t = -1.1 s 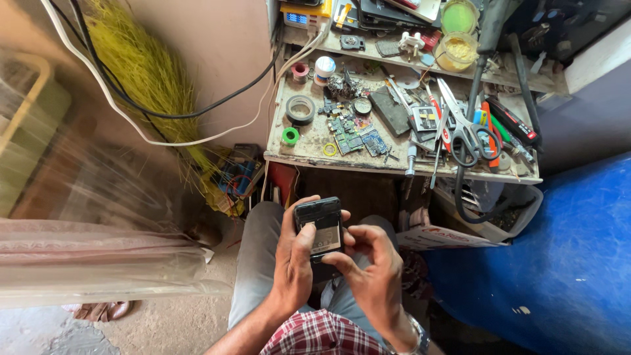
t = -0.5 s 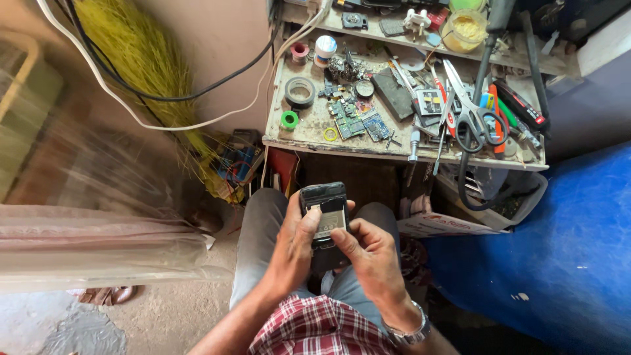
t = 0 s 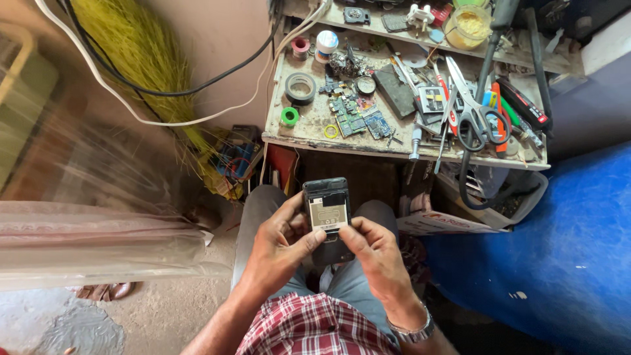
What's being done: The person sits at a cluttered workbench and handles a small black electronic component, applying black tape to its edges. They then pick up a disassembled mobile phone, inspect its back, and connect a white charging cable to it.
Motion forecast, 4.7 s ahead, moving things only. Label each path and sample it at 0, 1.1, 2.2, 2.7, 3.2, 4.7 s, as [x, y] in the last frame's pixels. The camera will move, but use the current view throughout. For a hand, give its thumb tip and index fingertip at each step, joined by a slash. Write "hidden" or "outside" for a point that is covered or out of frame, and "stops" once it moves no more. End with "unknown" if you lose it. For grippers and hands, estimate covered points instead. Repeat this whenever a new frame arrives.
black mobile phone: [328, 214] [326, 222] [326, 230] [327, 218] [284, 227] [233, 213]
white charging cables: [264, 158] [264, 158] [264, 158] [264, 158] [264, 158] [228, 153]
left hand: [322, 235]/[313, 189] [320, 236]/[315, 198] [312, 226]/[318, 223] [307, 243]/[322, 229] [292, 235]/[284, 212] [250, 226]/[236, 199]
right hand: [348, 229]/[335, 234] [343, 233]/[332, 233] [335, 241]/[325, 232] [342, 235]/[331, 217] [300, 266]/[302, 238] [260, 164]/[239, 176]

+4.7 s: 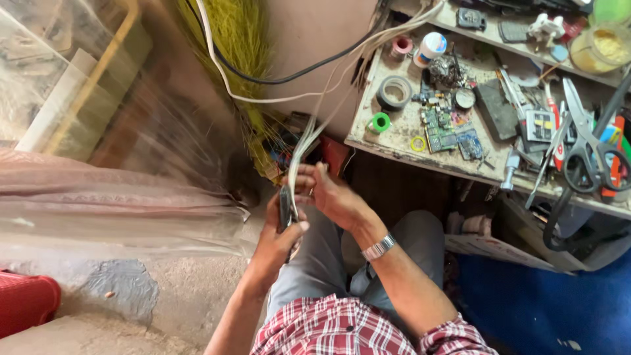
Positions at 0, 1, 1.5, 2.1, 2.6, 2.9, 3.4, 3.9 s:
black mobile phone: [285, 212] [271, 189] [275, 225] [266, 226] [311, 254] [317, 261] [322, 266] [331, 274]
white charging cables: [299, 153] [316, 225] [322, 204] [294, 197] [308, 196] [316, 195] [325, 191] [334, 197]
left hand: [302, 230]/[289, 197] [290, 202]/[283, 185] [290, 242]/[276, 209] [282, 234]/[250, 205] [336, 284]/[307, 219] [337, 292]/[313, 229] [340, 292]/[318, 230] [337, 291]/[337, 237]
right hand: [323, 168]/[297, 175] [513, 343]/[477, 295] [445, 277]/[428, 272] [383, 259]/[386, 233] [380, 258]/[374, 244] [385, 283]/[376, 264] [379, 280]/[372, 266] [367, 283]/[364, 265]

